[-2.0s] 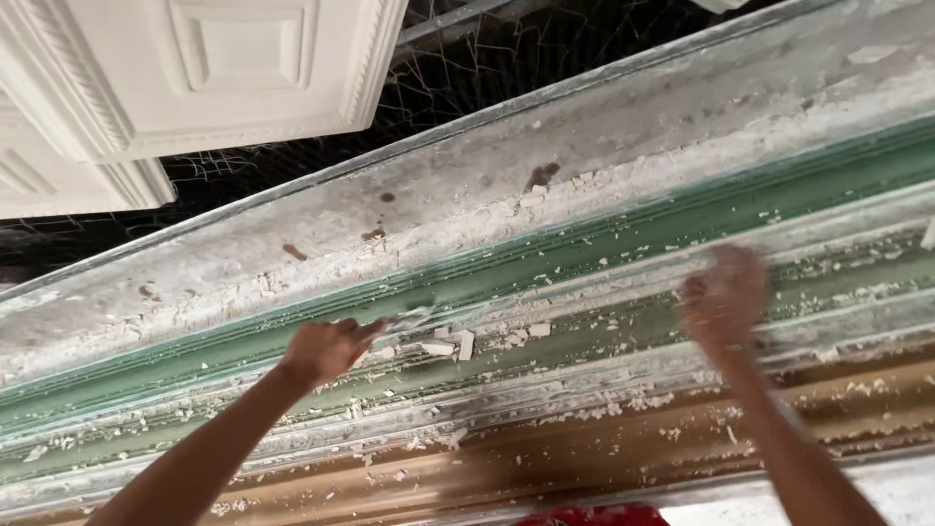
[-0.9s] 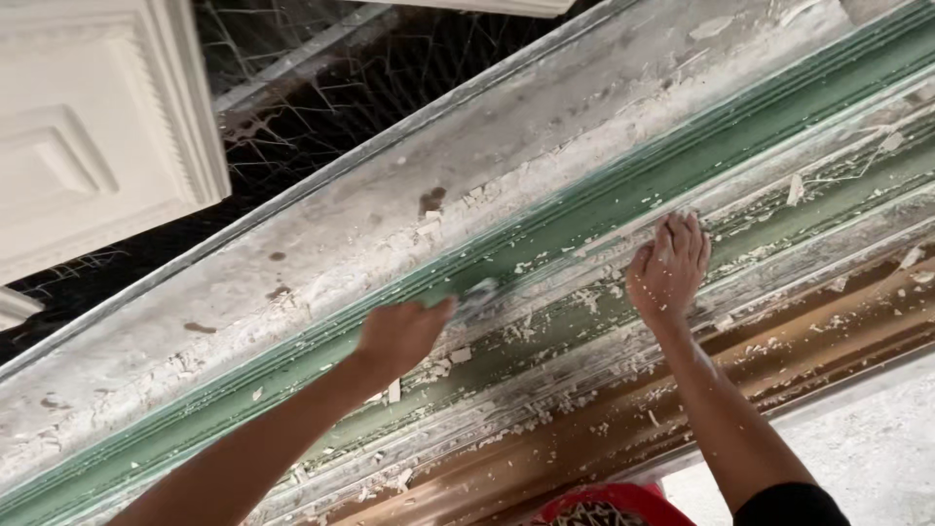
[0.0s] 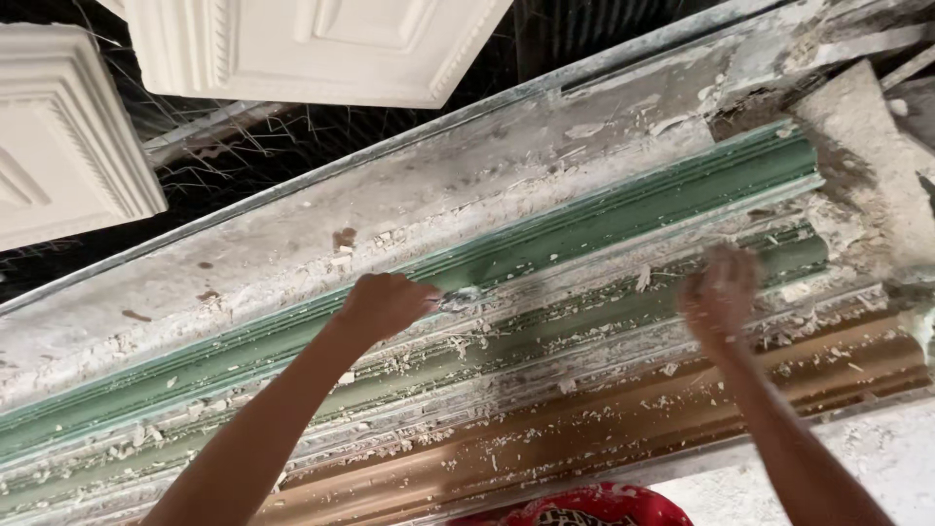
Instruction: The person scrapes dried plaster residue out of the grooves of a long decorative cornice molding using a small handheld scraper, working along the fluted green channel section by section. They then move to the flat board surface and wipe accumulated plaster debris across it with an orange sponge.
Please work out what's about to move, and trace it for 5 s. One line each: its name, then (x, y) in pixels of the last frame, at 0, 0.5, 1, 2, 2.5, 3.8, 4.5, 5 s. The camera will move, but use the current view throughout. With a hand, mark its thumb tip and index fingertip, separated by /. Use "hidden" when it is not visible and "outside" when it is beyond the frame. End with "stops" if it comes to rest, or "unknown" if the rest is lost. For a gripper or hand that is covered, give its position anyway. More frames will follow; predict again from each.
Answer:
small metal scraper with purple handle: (446, 302) (467, 317) (465, 298) (489, 291) hidden (528, 279) (544, 277) (564, 269)
left hand: (433, 306)/(436, 297) (437, 342)/(451, 319) (461, 311)/(457, 299) (482, 304)/(484, 288) (511, 280)/(507, 288) (510, 289)/(517, 281) (525, 289)/(539, 272) (536, 283)/(543, 275)
right hand: (695, 258)/(702, 229) (721, 247)/(737, 226) (720, 242)/(734, 215) (741, 229)/(755, 188) (771, 222)/(805, 185) (774, 227)/(808, 196) (788, 215)/(834, 188) (796, 211)/(836, 183)

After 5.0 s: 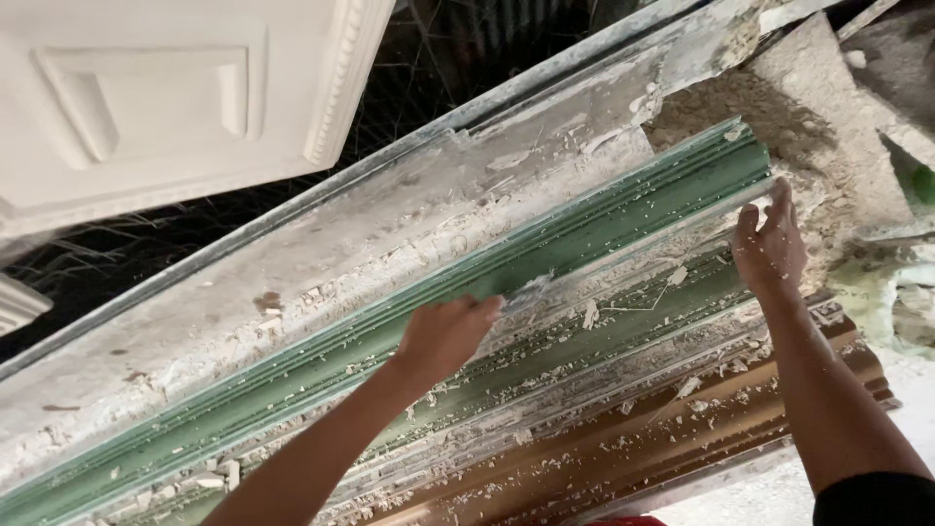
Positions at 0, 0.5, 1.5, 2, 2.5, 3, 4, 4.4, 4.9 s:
small metal scraper with purple handle: (510, 298) (528, 287) (601, 252) (713, 229) (500, 346) outside outside outside outside
left hand: (481, 319)/(489, 306) (496, 307)/(514, 290) (576, 281)/(598, 245) (695, 244)/(702, 224) (498, 374)/(500, 341) outside outside outside outside
right hand: (750, 203)/(790, 168) (742, 197)/(778, 167) (749, 197)/(762, 177) (750, 206)/(760, 189) (751, 186)/(765, 191) (420, 341)/(427, 328) outside outside outside

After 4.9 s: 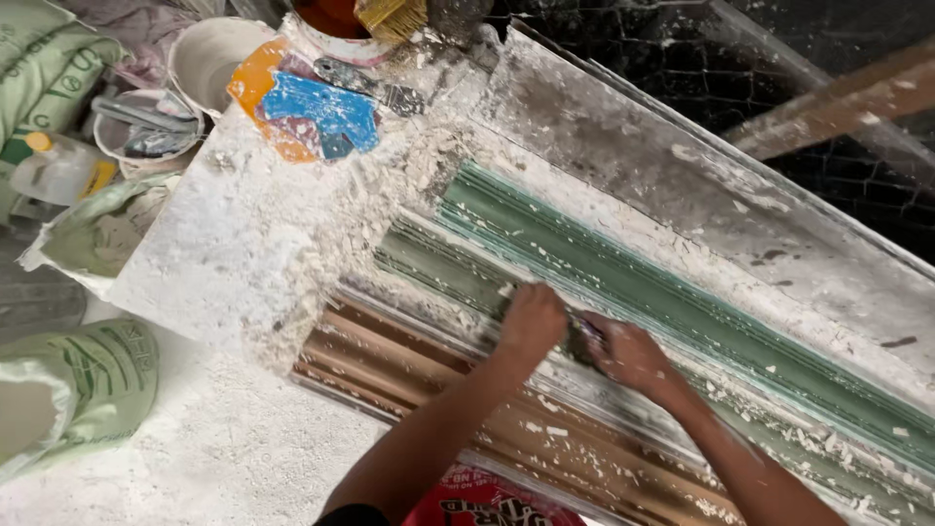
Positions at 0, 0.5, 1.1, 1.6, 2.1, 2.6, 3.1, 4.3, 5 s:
small metal scraper with purple handle: (580, 323) (518, 299) (505, 265) (444, 251) (542, 282) (546, 313) (556, 321) (593, 318) (615, 331)
left hand: (550, 314)/(543, 311) (488, 293)/(484, 287) (463, 287)/(447, 258) (415, 265)/(425, 246) (530, 283)/(527, 284) (518, 301)/(550, 312) (531, 314)/(570, 321) (576, 313)/(575, 311) (600, 326)/(608, 323)
right hand: (587, 338)/(577, 318) (524, 309)/(514, 288) (504, 279)/(500, 282) (546, 359)/(547, 340) (694, 443)/(725, 438) (679, 442)/(699, 451) (695, 442)/(718, 437) (688, 453)/(698, 449) (688, 452)/(702, 445)

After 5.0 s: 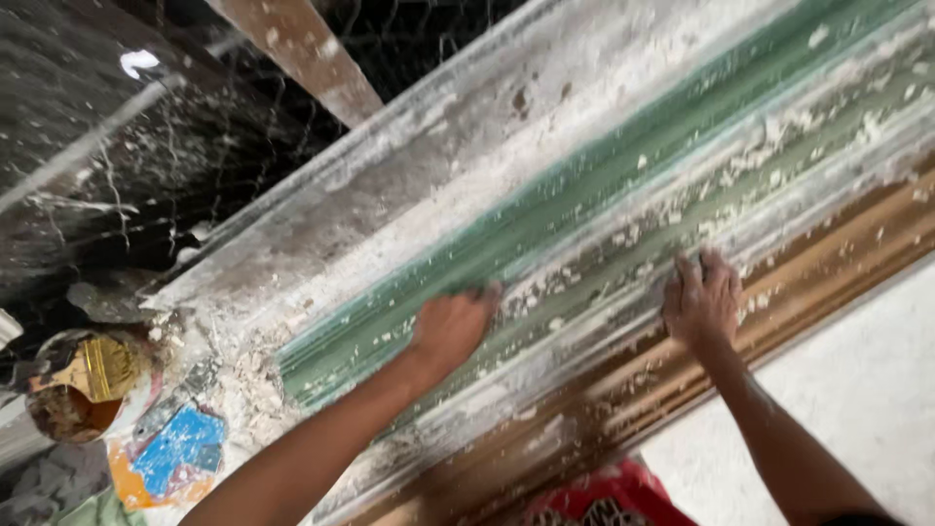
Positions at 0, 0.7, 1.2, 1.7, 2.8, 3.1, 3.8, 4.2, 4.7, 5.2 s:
small metal scraper with purple handle: (495, 294) (577, 237) (510, 307) (552, 262) (642, 189) (776, 88) (840, 61) (772, 89) (807, 108) (799, 101)
left hand: (478, 310)/(485, 293) (569, 249)/(559, 276) (495, 327)/(519, 290) (515, 293)/(553, 250) (639, 201)/(639, 182) (751, 114)/(738, 118) (815, 97)/(828, 73) (769, 105)/(754, 93) (788, 126)/(821, 101) (766, 133)/(800, 95)
right hand: (672, 272)/(679, 248) (667, 268)/(672, 247) (646, 281)/(657, 260) (778, 201)/(793, 163) (846, 143)/(884, 104) (849, 141)/(888, 106) (818, 180)/(844, 135) outside outside outside

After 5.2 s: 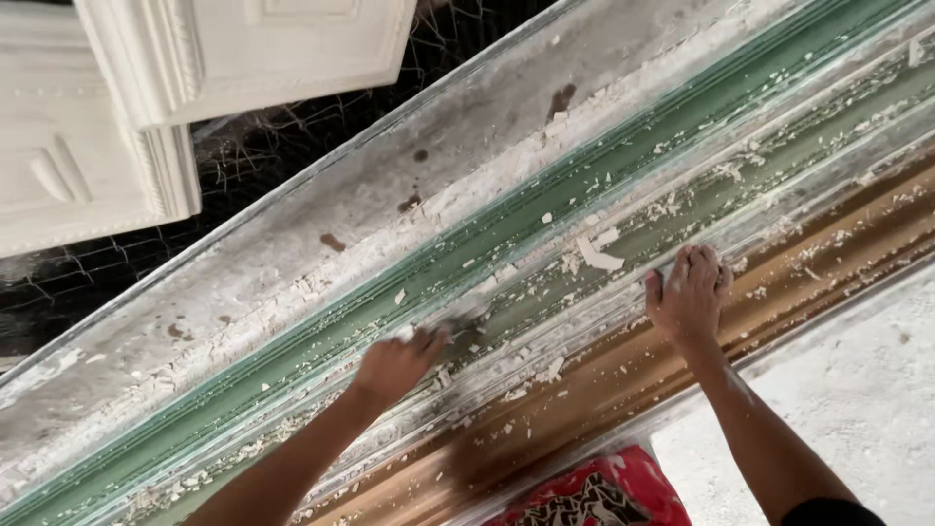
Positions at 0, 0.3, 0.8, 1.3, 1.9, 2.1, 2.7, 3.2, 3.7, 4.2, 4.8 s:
small metal scraper with purple handle: (450, 327) (644, 214) (526, 261) (510, 293) (608, 233) (781, 139) (813, 122) (688, 165) (761, 117) (777, 119) (901, 59)
left hand: (417, 354)/(446, 324) (614, 239)/(621, 228) (532, 271)/(527, 252) (488, 310)/(516, 291) (590, 259)/(613, 230) (755, 163)/(763, 151) (792, 141)/(771, 149) (690, 175)/(682, 159) (750, 135)/(740, 133) (787, 124)/(770, 117) (876, 76)/(853, 100)
right hand: (649, 265)/(688, 235) (641, 278)/(678, 251) (837, 159)/(876, 133) (836, 165)/(866, 130) (837, 161)/(866, 133) (835, 157)/(865, 129) (836, 162)/(864, 135) (809, 184)/(833, 158) outside outside outside

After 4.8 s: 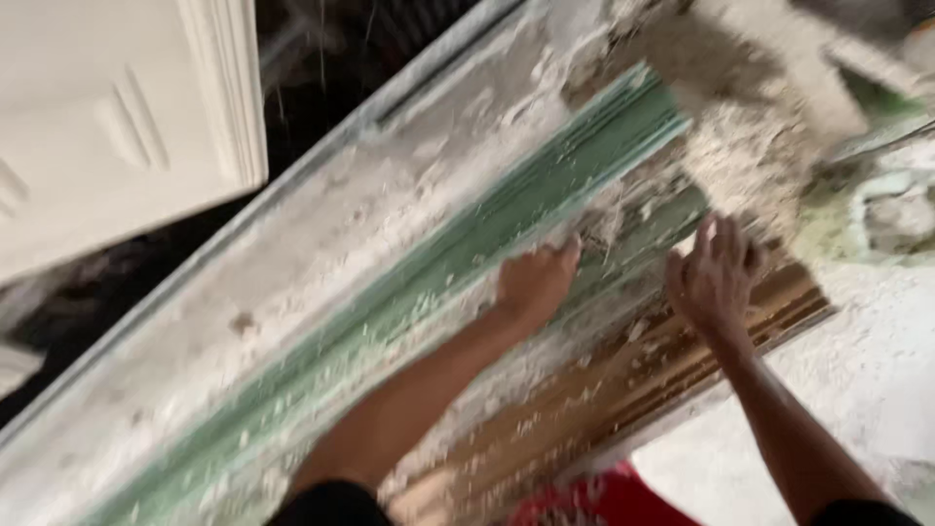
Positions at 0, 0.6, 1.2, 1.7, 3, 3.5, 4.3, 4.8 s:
small metal scraper with purple handle: (577, 237) (666, 163) (621, 188) (602, 194) outside outside outside outside
left hand: (550, 260)/(543, 273) (648, 186)/(634, 200) (600, 212)/(597, 206) (617, 203)/(612, 195) outside outside outside outside
right hand: (668, 250)/(702, 211) (676, 242)/(707, 205) (675, 241)/(704, 204) (677, 233)/(707, 196) outside outside outside outside

